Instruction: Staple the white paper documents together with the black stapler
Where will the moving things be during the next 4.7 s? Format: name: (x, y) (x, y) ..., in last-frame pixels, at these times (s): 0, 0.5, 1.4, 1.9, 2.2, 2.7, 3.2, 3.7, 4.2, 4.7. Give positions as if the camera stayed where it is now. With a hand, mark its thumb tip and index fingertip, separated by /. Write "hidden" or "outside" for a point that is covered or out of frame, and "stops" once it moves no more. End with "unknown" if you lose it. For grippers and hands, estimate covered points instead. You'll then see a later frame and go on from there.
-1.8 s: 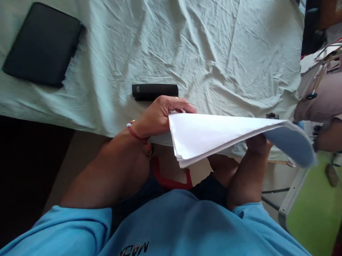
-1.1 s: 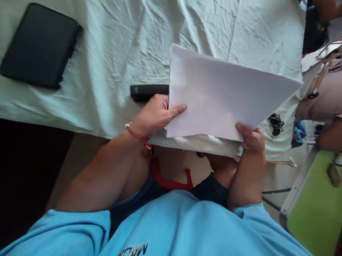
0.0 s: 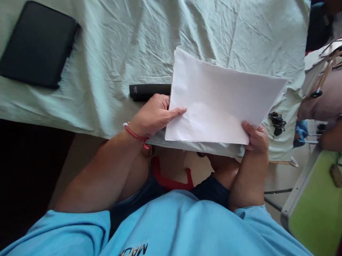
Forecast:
stack of white paper documents: (220, 103) (220, 106) (217, 106) (216, 102) (218, 103) (226, 107) (227, 104) stops
black stapler: (152, 91) (152, 91) (152, 91) (155, 91) (162, 95) (169, 102) (169, 104) (168, 107) (168, 108) (161, 103)
left hand: (192, 111)/(189, 113) (175, 106)/(176, 108) (174, 105)/(171, 110) (157, 83)/(154, 80) (175, 103)/(167, 91) (179, 107)/(175, 99) (177, 110)/(175, 101) (184, 109)/(175, 103) (180, 110)/(175, 106) (174, 105)/(169, 101)

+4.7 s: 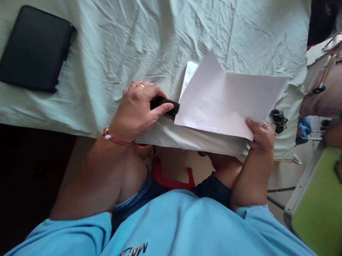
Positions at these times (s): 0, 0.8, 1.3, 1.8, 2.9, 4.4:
stack of white paper documents: (227, 102) (231, 108) (242, 114) (237, 118) (230, 117) (235, 114)
left hand: (172, 104)/(167, 101) (194, 120)/(191, 127) (193, 124)/(189, 114) (202, 127)/(200, 121) (210, 122)/(200, 115) (208, 123)/(191, 130)
right hand: (245, 119)/(249, 117) (251, 124)/(255, 124) unknown

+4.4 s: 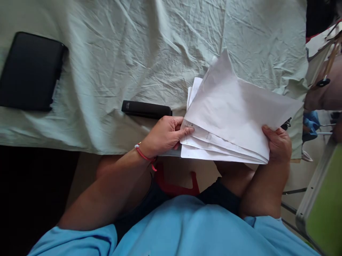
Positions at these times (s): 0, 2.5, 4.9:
stack of white paper documents: (232, 117) (237, 90) (229, 94)
left hand: (203, 130)/(187, 137) (199, 96)/(193, 95) (181, 95)/(182, 82)
right hand: (262, 126)/(263, 124) (248, 110)/(254, 103) (245, 112)/(247, 107)

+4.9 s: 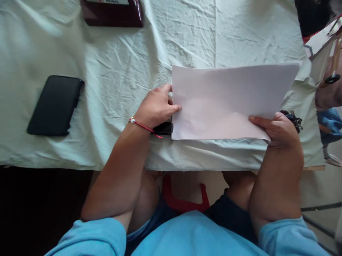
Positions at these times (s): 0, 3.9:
stack of white paper documents: (227, 103) (227, 91)
right hand: (247, 119)/(249, 113) (249, 108)/(253, 105)

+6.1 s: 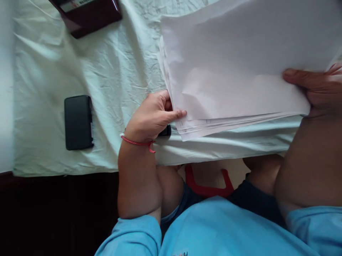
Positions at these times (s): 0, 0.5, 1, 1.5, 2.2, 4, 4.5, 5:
stack of white paper documents: (243, 64) (248, 51) (249, 48) (245, 48) (242, 70) (230, 82) (216, 61) (218, 49)
left hand: (191, 114)/(188, 101) (189, 125)/(185, 96) (190, 117)/(183, 100) (187, 114)/(177, 113) (173, 85)/(167, 101) (162, 83)/(157, 85) (161, 91)/(146, 82) (170, 84)/(158, 93)
right hand: (277, 76)/(288, 68) (287, 71)/(298, 61) (288, 69)/(302, 60) (289, 67)/(304, 60) (274, 81)/(284, 70) (264, 91)/(281, 71) (266, 85)/(281, 60) (255, 88)/(271, 74)

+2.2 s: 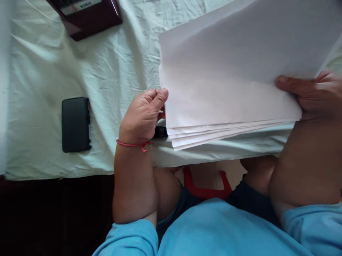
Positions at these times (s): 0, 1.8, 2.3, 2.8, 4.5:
stack of white paper documents: (238, 75) (227, 86) (213, 66) (215, 56) (207, 56)
left hand: (172, 88)/(166, 103) (161, 87)/(157, 88) (161, 95)/(145, 86) (169, 88)/(157, 96) (160, 92)/(143, 82)
right hand: (268, 85)/(278, 76) (259, 94)/(275, 76) (261, 89)/(274, 66) (250, 92)/(265, 79) (254, 94)/(274, 74)

